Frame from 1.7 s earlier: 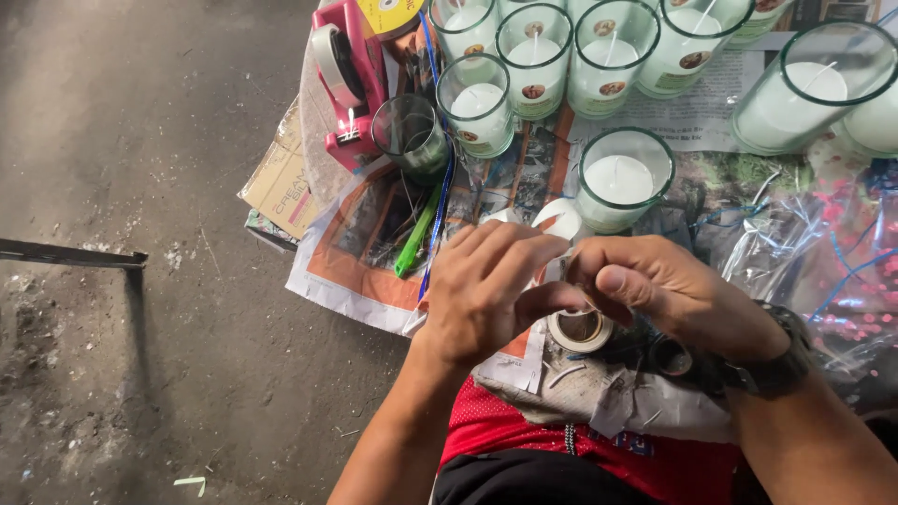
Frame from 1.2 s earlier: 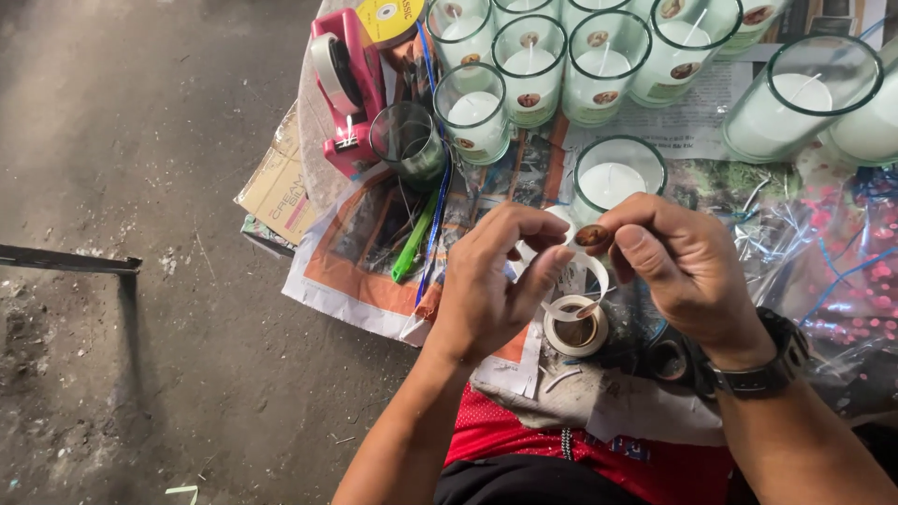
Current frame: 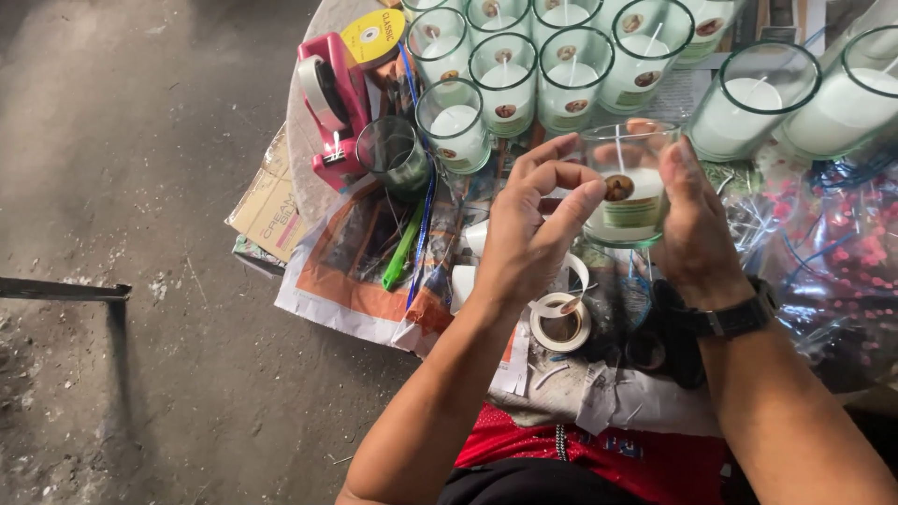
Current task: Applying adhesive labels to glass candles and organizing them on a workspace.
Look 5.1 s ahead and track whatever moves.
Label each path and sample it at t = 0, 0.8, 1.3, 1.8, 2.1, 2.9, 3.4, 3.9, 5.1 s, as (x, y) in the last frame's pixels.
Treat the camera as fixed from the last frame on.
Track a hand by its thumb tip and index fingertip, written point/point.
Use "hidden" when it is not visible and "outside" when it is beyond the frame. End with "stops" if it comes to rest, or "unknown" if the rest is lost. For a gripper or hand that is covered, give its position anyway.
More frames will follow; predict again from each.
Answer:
white candle in a glass: (626, 185) (624, 187) (636, 184) (618, 190) (623, 197) outside outside hidden hidden
white candle in a glass: (749, 102) (749, 102) (749, 102) (749, 102) (749, 102) (749, 102) (749, 102) (784, 98) (637, 195)
round brown picture sticker: (617, 187) (623, 184) (641, 183) (622, 192) hidden hidden hidden hidden hidden
left hand: (595, 189)/(598, 193) (605, 185)/(609, 185) (586, 179)/(593, 180) (613, 191)/(566, 128) (640, 213)/(588, 114) outside outside (739, 107)/(745, 113) (427, 186)/(417, 153)
right hand: (679, 145)/(618, 139) (657, 173)/(634, 130) (640, 184)/(645, 125) (679, 161)/(631, 133) (680, 179)/(634, 129) (607, 191)/(615, 157) (644, 219)/(630, 157) (613, 202)/(623, 199) (712, 176)/(702, 159)

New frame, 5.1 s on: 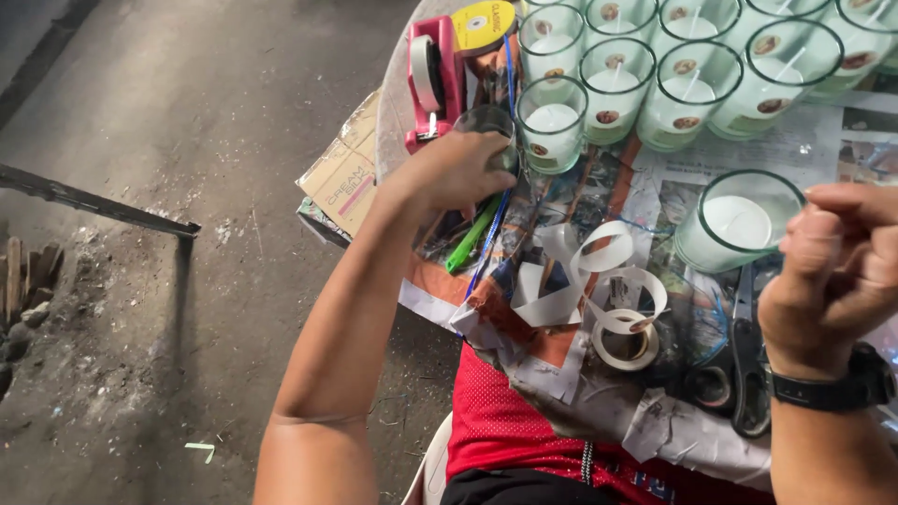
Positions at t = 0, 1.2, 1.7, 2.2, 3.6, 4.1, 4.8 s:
white candle in a glass: (735, 222) (735, 222) (735, 222) (735, 222) (768, 221) (745, 229) (778, 191)
green rectangular label: hidden hidden hidden (479, 140) (633, 207) (641, 205) (749, 217)
left hand: (512, 179)/(507, 146) (500, 178)/(493, 161) (489, 170)/(483, 163) (479, 130)/(476, 130) (612, 194)/(616, 197) (619, 194)/(615, 196) (726, 206)/(702, 225)
right hand: (829, 219)/(817, 200) (805, 215)/(802, 207) (804, 216)/(801, 208) (831, 220)/(827, 211) (724, 254)/(831, 145) (718, 279)/(793, 168) (819, 230)/(779, 140)

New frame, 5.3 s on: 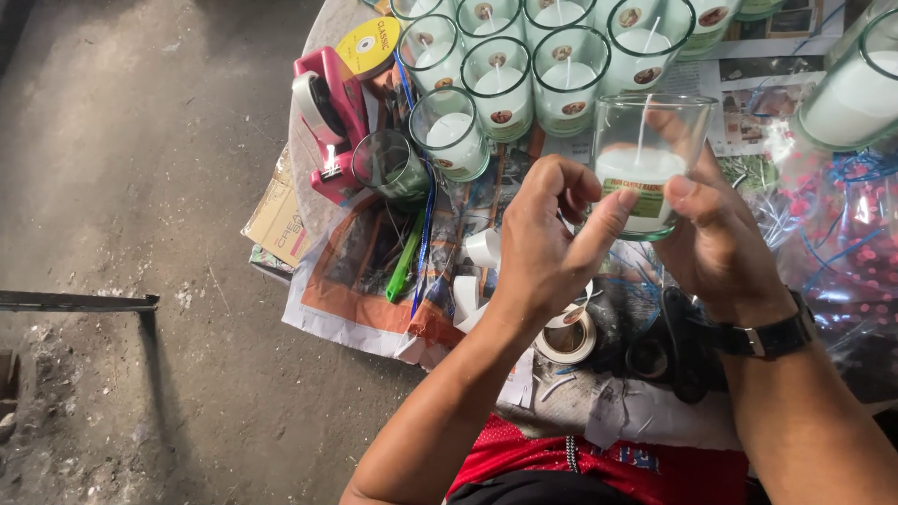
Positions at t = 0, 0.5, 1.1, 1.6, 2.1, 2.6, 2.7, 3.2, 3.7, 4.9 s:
white candle in a glass: (645, 166) (640, 166) (648, 167) (645, 164) (642, 169) (618, 186) (611, 187) (612, 192) (625, 212) (641, 166)
green rectangular label: (633, 198) (631, 203) (638, 201) (637, 197) (634, 204) (611, 224) (605, 227) (605, 234) (646, 248) (640, 199)
left hand: (627, 195)/(591, 205) (619, 200)/(589, 218) (400, 139)/(396, 156) (319, 147)/(324, 175) (326, 195)/(336, 205) (479, 244)/(474, 204) (533, 265)/(516, 155) (583, 243)/(588, 132) (577, 241)/(535, 121) (311, 165)/(305, 161)
right hand: (671, 190)/(642, 119) (646, 216)/(649, 111) (647, 217)/(646, 115) (647, 213)/(651, 105) (648, 220)/(642, 110) (623, 231)/(625, 119) (618, 232)/(616, 120) (616, 241)/(608, 126) (664, 255)/(600, 148) (663, 215)/(637, 128)

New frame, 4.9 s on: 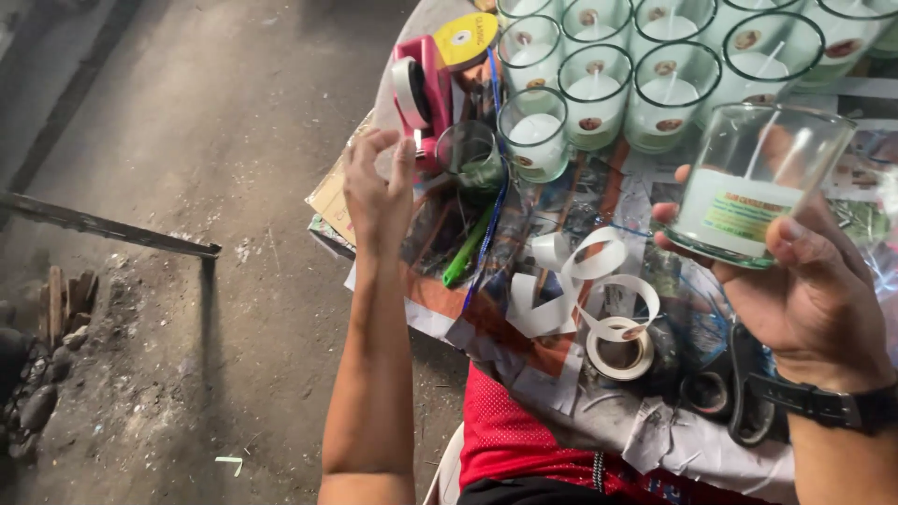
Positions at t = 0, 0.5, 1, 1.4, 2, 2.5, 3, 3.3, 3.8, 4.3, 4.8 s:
white candle in a glass: (751, 185) (748, 185) (725, 195) (655, 221) (682, 219) (679, 220) (671, 222) (669, 224) (668, 224) (672, 226) (660, 233)
green rectangular label: (745, 217) (740, 216) (732, 224) (667, 249) hidden hidden (681, 245) (682, 247) (678, 252) (674, 258) (663, 269)
left hand: (411, 141)/(401, 137) (407, 132)/(416, 147) (399, 180)/(407, 185) (596, 245)/(613, 249) (674, 232)/(708, 228) (675, 235)/(711, 227) (674, 240)/(710, 211) (671, 246)/(709, 212) (672, 248)/(702, 212) (684, 228)/(705, 201) (696, 194)/(676, 144)
right hand: (772, 237)/(754, 147) (765, 233)/(749, 150) (743, 237)/(705, 165) (690, 239)/(675, 172) (722, 226)/(699, 171) (724, 226)/(696, 171) (709, 226)/(682, 174) (711, 223)/(676, 174) (695, 241)/(677, 174) (682, 244)/(672, 179) (672, 264)/(663, 196)

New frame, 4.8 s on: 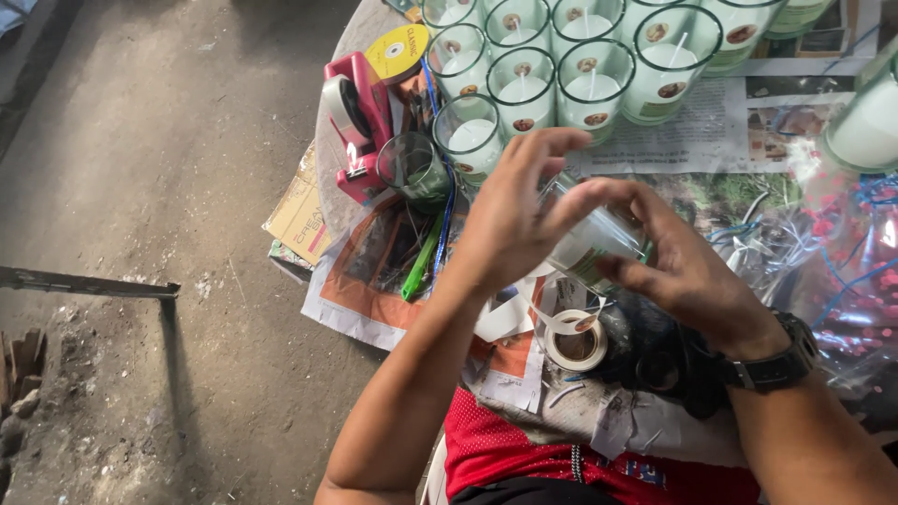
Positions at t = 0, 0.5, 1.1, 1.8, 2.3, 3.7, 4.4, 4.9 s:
white candle in a glass: (589, 231) (591, 223) (595, 219) (591, 189) stops
round brown picture sticker: hidden hidden hidden (575, 293) (566, 290) hidden (535, 228) (570, 208)
green rectangular label: (595, 267) (614, 261) hidden hidden hidden hidden hidden hidden
left hand: (608, 194)/(590, 145) (590, 231)/(573, 149) (606, 249)/(602, 159) (574, 338)/(564, 336) (576, 297)/(555, 288) (567, 285)/(569, 250) (526, 231)/(527, 237) (551, 208)/(556, 207)
right hand: (600, 262)/(588, 195) (624, 237)/(597, 175) (673, 183)/(643, 166) (598, 301)/(591, 296) (585, 292)/(568, 291) (587, 278)/(589, 311) (626, 233)/(626, 193) (586, 234)/(619, 147)

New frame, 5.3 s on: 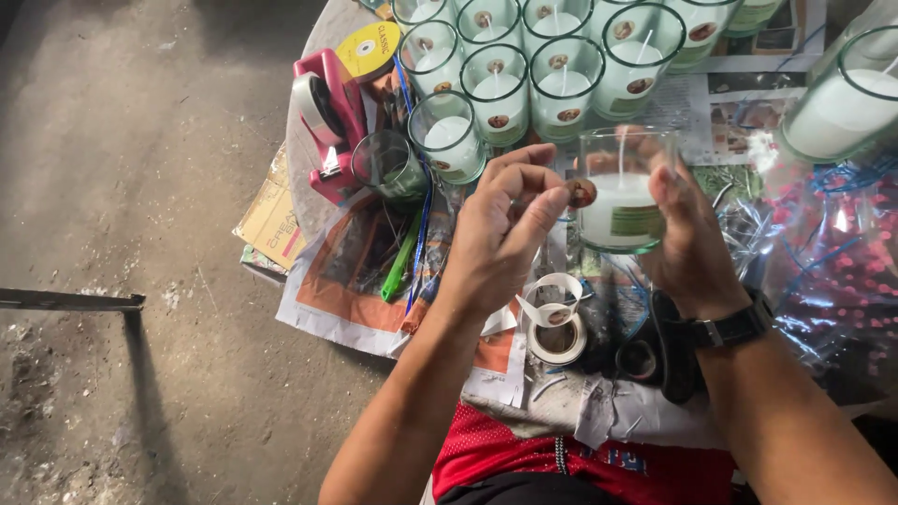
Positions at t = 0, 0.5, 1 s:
round brown picture sticker: (581, 192) (614, 188) (611, 190)
green rectangular label: (636, 220) (615, 224) (611, 227)
left hand: (560, 194)/(564, 198) (588, 185)/(599, 190) (583, 187)/(599, 190)
right hand: (662, 170)/(613, 145) (665, 162)/(633, 128) (650, 180)/(630, 132)

